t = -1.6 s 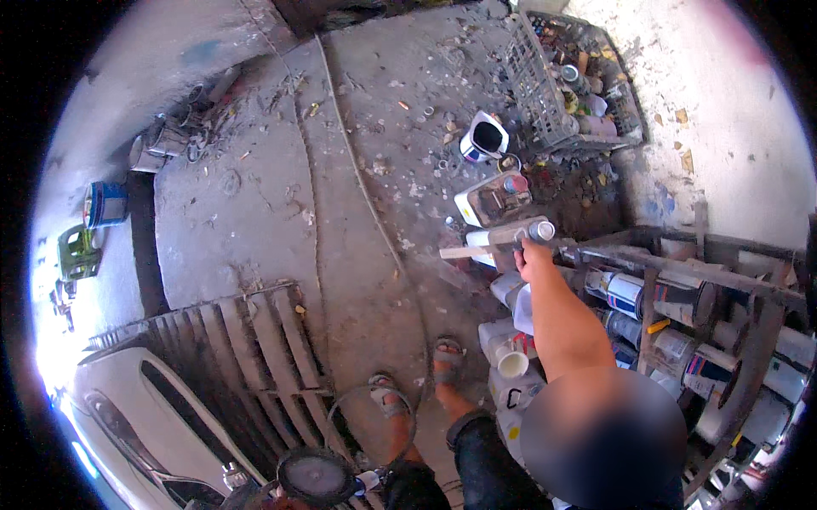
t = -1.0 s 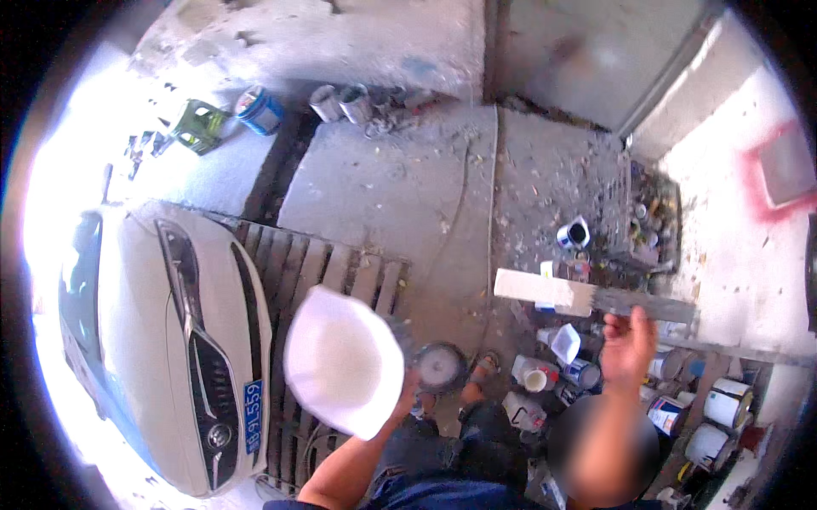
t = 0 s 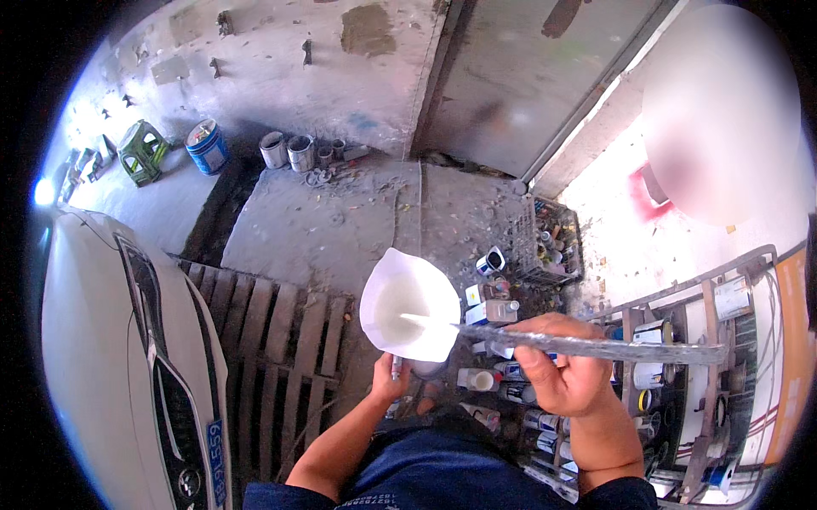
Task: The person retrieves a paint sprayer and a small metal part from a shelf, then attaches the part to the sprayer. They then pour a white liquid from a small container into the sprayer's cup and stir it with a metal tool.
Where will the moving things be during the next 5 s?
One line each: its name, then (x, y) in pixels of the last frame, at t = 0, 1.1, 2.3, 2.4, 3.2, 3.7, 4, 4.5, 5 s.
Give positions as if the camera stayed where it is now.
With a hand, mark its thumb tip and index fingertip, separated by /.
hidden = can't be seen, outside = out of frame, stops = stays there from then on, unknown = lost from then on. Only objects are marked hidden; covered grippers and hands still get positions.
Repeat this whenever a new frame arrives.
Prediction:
paint spray gun with metal cup: (400, 362) (397, 370) (455, 348) (449, 348) (345, 386) (406, 412) (391, 379) (362, 438) (373, 468)
flat metal stirring stick: (568, 344) (598, 320) (610, 328) (611, 329) (499, 386) (576, 354) (608, 287) outside outside
white paper cone strainer: (408, 306) (405, 313) (573, 338) (572, 341) (485, 384) stops
left hand: (407, 363)/(405, 350) (411, 371)/(409, 363) (461, 376)/(460, 373) (458, 377)/(457, 374) (388, 407)/(383, 401) (423, 410)/(420, 401) (406, 418)/(402, 410) (373, 472)/(367, 466) (371, 499)/(367, 493)
right hand: (525, 346)/(534, 324) (647, 313)/(637, 305) (590, 339)/(588, 335) (588, 342)/(586, 339) (498, 394)/(501, 396) (576, 345)/(570, 338) (618, 284)/(610, 266) outside/(498, 509) outside

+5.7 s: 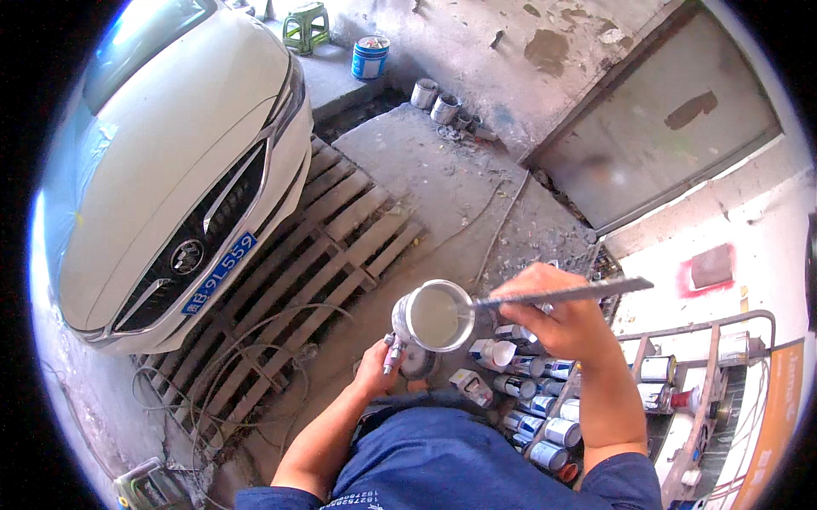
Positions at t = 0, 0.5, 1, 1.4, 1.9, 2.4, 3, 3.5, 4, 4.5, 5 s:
paint spray gun with metal cup: (433, 319) (440, 313) stops
flat metal stirring stick: (551, 296) (542, 297) (545, 318) (541, 319) (567, 280) (552, 272) (550, 276) (539, 282) (526, 319) (547, 300) (550, 269)
left hand: (404, 356)/(400, 351) (414, 351)/(410, 346) stops
right hand: (502, 317)/(496, 303) (504, 309)/(499, 293) (507, 320)/(502, 308) (506, 319)/(502, 308) (526, 299)/(523, 288) (522, 282)/(519, 281) (519, 283)/(517, 276) (507, 295)/(507, 282) (497, 323)/(493, 312) (513, 316)/(511, 304) (514, 288)/(514, 277)

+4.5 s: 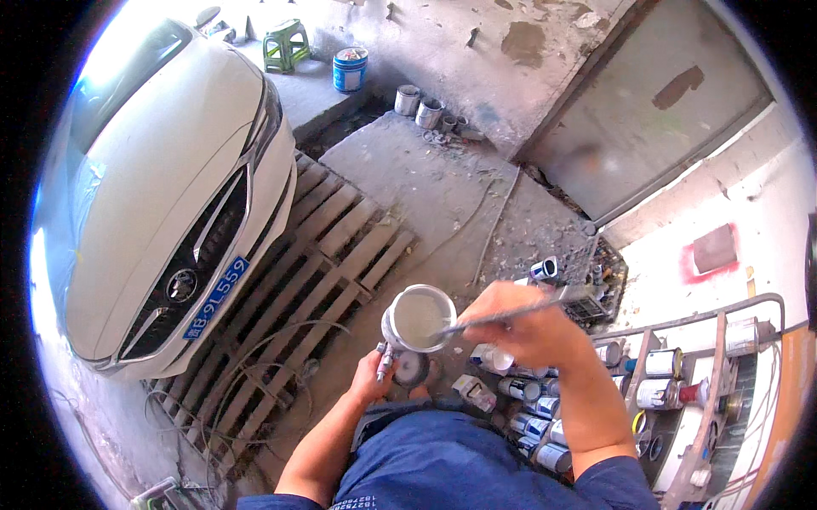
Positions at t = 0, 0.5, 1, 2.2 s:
flat metal stirring stick: (504, 315) (508, 280) (524, 287) (544, 284)
right hand: (467, 334)/(463, 322) (469, 303)/(469, 292) (534, 282)/(529, 286) (581, 278)/(577, 271)

